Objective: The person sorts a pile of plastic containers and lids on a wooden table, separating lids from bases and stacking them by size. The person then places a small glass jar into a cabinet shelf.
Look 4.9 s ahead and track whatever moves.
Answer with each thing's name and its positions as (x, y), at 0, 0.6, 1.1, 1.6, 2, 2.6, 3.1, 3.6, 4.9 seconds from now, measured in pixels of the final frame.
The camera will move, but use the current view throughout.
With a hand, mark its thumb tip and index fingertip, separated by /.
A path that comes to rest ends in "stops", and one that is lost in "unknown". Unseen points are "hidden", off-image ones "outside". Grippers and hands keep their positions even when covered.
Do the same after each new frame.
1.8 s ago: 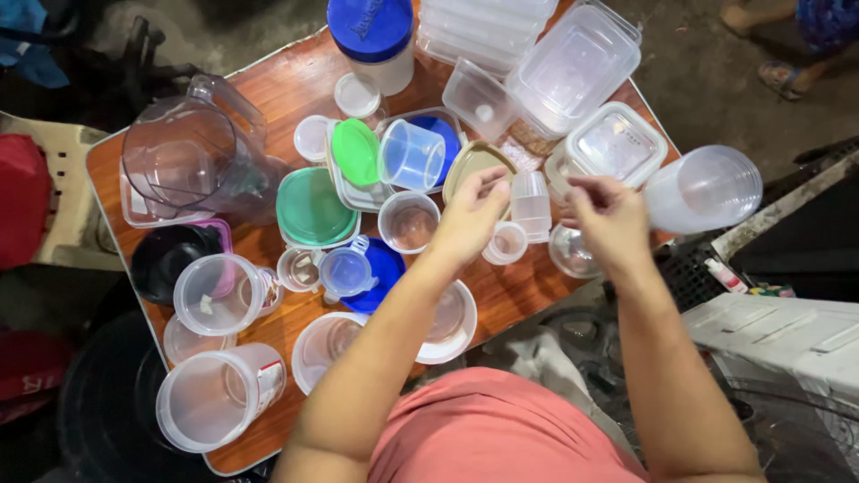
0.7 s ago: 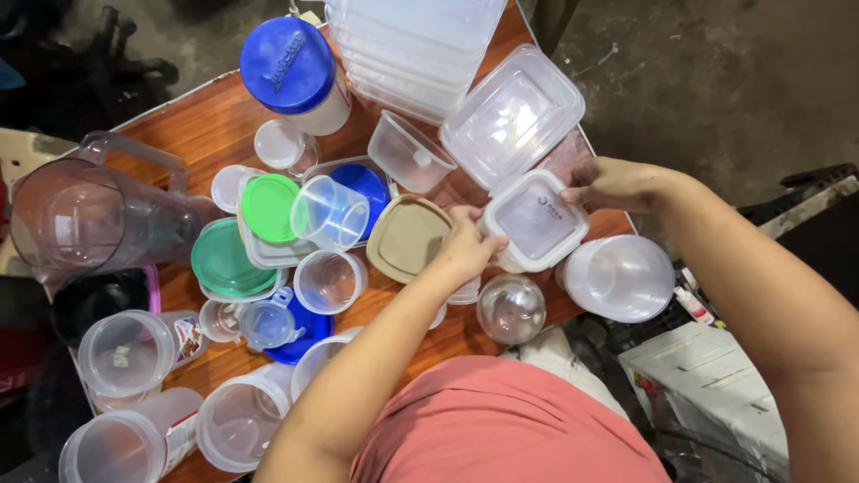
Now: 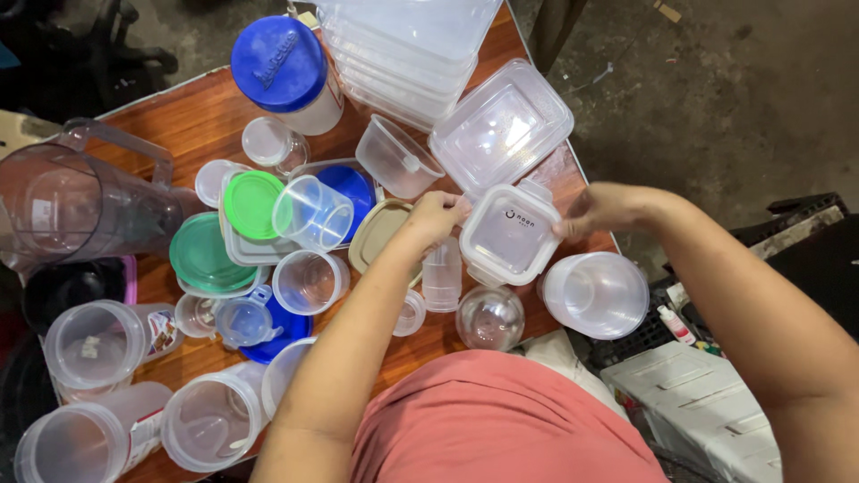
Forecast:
square white-rimmed snap lid: (510, 233) (506, 220) (403, 210) (403, 252) (420, 210) stops
square glass container: (506, 248) (496, 241) (496, 241) (503, 247) (519, 227) (682, 123) (634, 140) (644, 142) (793, 143)
rectangular white-rimmed snap lid: (557, 181) (557, 181) (557, 181) (557, 181) (557, 181) (511, 206) (504, 204) (516, 194) (508, 199)
left hand: (466, 207)/(469, 215) (476, 209)/(464, 198) (381, 207)/(354, 188) (382, 237)/(357, 213) (384, 216)/(361, 187) (483, 225)/(453, 223) (470, 218)/(446, 224) (489, 196)/(458, 196) (509, 198)/(451, 175)
right hand: (555, 233)/(568, 235) (553, 221)/(550, 227) (585, 170)/(581, 184) (548, 210)/(542, 204) (540, 193)/(521, 186) (651, 136)/(636, 114) (611, 151)/(595, 137) (597, 158)/(593, 147) (525, 187)/(516, 153)

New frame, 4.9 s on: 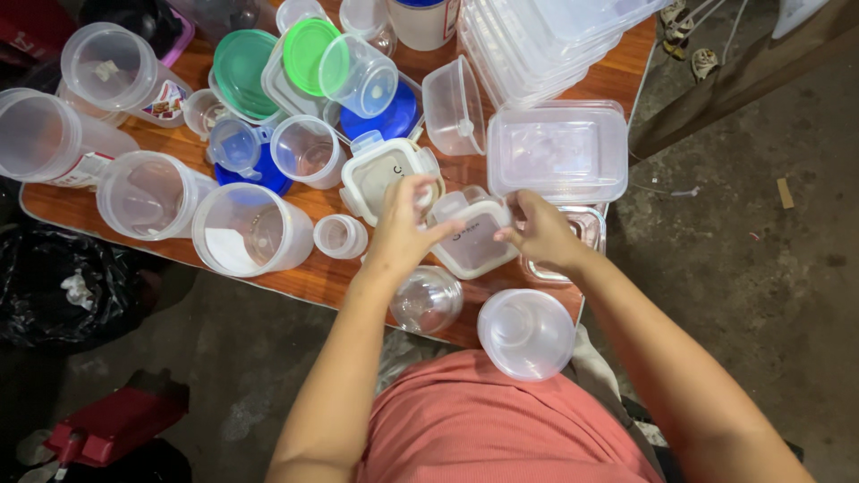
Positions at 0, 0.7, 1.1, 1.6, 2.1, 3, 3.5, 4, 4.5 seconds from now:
rectangular white-rimmed snap lid: (472, 236) (477, 212) (504, 181) (523, 136) (477, 139) (403, 161) (417, 160) (394, 137) (394, 137)
rectangular glass container: (472, 241) (476, 219) (508, 188) (528, 147) (526, 156) (494, 231) (486, 236) (472, 225) (472, 225)
clear rectangular plastic lid: (557, 152) (557, 152) (557, 152) (557, 152) (557, 152) (557, 152) (557, 152) (558, 145) (505, 134)
left hand: (462, 228)/(430, 177) (455, 191)/(431, 183) (467, 141)/(449, 140) (485, 196)/(496, 196) (418, 198)/(433, 207) (412, 210)/(364, 180) (432, 223)/(393, 187) (448, 199)/(430, 169) (441, 144)/(432, 141)
right hand: (493, 237)/(508, 207) (513, 210)/(518, 188) (544, 170)/(502, 162) (579, 138)/(512, 131) (551, 152)/(535, 104) (513, 218)/(511, 200) (508, 227)/(504, 222) (616, 152)/(642, 138) (596, 174)/(593, 175)

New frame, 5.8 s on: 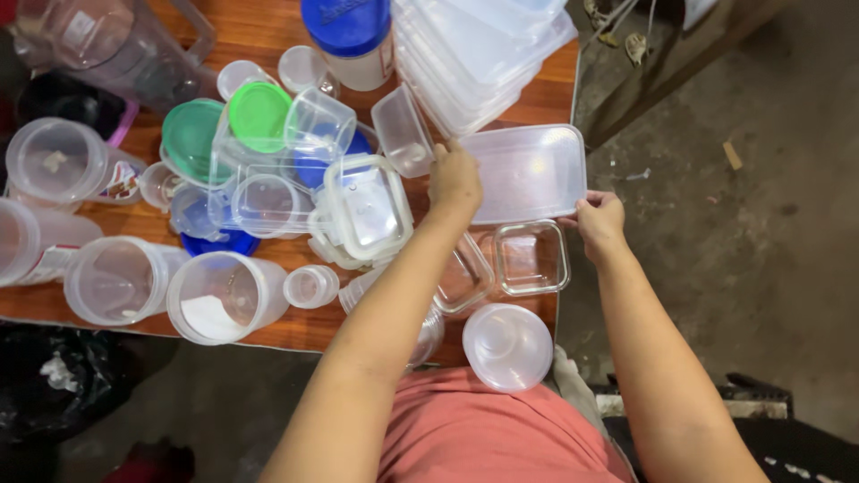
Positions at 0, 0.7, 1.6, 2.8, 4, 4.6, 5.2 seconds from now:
frosted rectangular plastic lid: (518, 174) (522, 180) (522, 182) (520, 184) (479, 215) (452, 250) (408, 232)
shallow clear rectangular container: (517, 180) (523, 185) (522, 186) (511, 186) (479, 169) stops
blue embossed jar lid: (346, 20) (346, 20) (346, 20) (346, 20) (346, 20) (346, 20) (303, 1)
plastic jar with red label: (360, 63) (360, 63) (360, 63) (360, 63) (360, 63) (360, 63) (317, 46)
left hand: (475, 165)/(455, 148) (472, 176)/(444, 156) (472, 168)/(454, 164) (457, 154)/(472, 160) (417, 235)/(401, 210) (404, 267)/(393, 238) (326, 59)/outside
right hand: (579, 199)/(579, 196) (582, 199)/(584, 173) (578, 189)/(571, 175) (571, 189)/(570, 180) (543, 225)/(543, 223) (519, 244)/(532, 229) (340, 137)/(342, 119)

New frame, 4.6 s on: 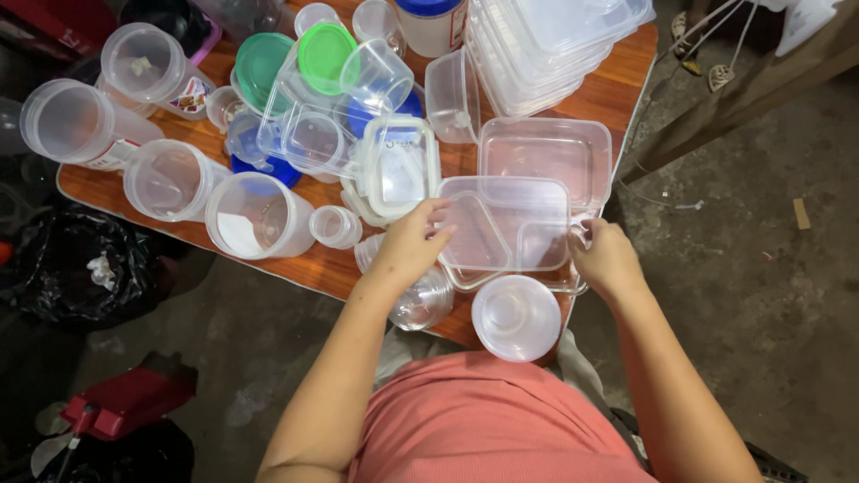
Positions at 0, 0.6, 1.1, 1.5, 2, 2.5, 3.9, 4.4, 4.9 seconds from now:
frosted rectangular plastic lid: (503, 223) (526, 218) stops
blue embossed jar lid: (429, 5) outside outside outside outside outside (316, 74) (321, 84) (324, 72)
plastic jar with red label: (432, 31) (415, 4) (424, 10) (418, 23) (408, 47) (419, 46) outside outside outside
left hand: (451, 231)/(446, 202) (416, 18)/outside (446, 3)/outside unknown
right hand: (568, 236)/(585, 223) (416, 93)/(421, 77) (427, 71)/(433, 60) (414, 52)/outside (382, 62)/outside (400, 69)/outside (440, 15)/outside (463, 5)/outside (468, 39)/(480, 36)

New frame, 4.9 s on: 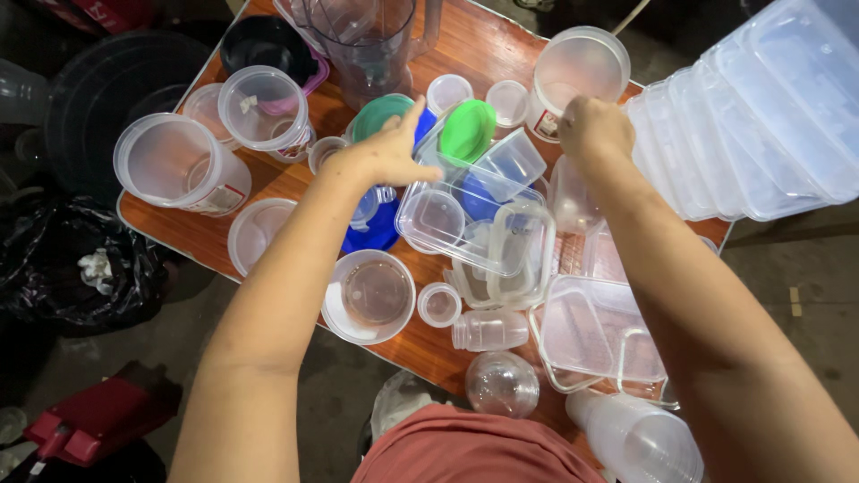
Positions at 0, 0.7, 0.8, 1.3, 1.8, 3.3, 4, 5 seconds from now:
blue embossed jar lid: (419, 127) (419, 125) (417, 124) (363, 171) stops
plastic jar with red label: (577, 81) (565, 72) (563, 73) (531, 116) stops
clear plastic takeout tub: hidden hidden hidden hidden (741, 126) (741, 126) (742, 154) (650, 407)
clear takeout tub lid: hidden hidden hidden hidden (760, 113) (760, 113) (757, 147) (651, 416)
left hand: (436, 179)/(418, 96) (441, 172)/(417, 99) (441, 174)/(417, 98) (473, 230)/(455, 136) (503, 365)/(480, 284) (759, 434)/(764, 319) (742, 205)/(676, 187) (608, 405)/(536, 374)
right hand: (562, 122)/(572, 122) (550, 103)/(556, 89) (547, 108)/(562, 78) (540, 214)/(547, 200) (600, 358)/(592, 318) (856, 437)/(821, 373) outside (751, 424)/(617, 381)

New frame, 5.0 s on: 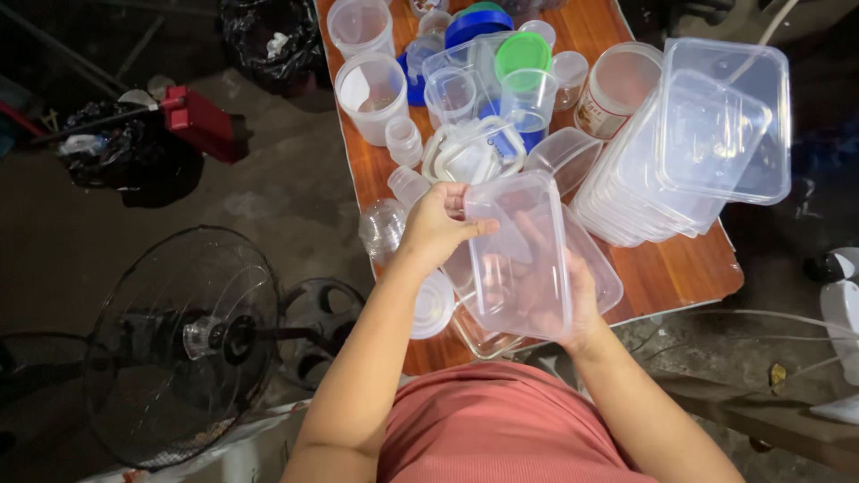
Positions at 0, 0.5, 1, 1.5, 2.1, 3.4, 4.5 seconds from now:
clear plastic takeout tub: (522, 260) (526, 268) (524, 271) (525, 266) (541, 258) hidden (551, 252)
clear takeout tub lid: (517, 252) (522, 261) (519, 263) (398, 140) (449, 86) (457, 69) (457, 69)
clear plastic takeout tub: (718, 126) (718, 126) (718, 126) (718, 126) (718, 126) (533, 234) (482, 258)
clear takeout tub lid: (725, 119) (725, 119) (725, 119) (725, 119) (725, 119) (530, 223) (452, 84)
left hand: (496, 227)/(469, 191) (490, 230)/(460, 178) (496, 235)/(467, 204) (389, 130)/(381, 119) (451, 124)/(414, 96) (502, 203)/(480, 142) (432, 110)/(420, 105)
right hand: (568, 249)/(514, 214) (572, 253)/(521, 229) (569, 266)/(528, 233) (571, 254)/(523, 241) (561, 264)/(572, 249) (591, 226)/(521, 184) (503, 273)/(526, 246)

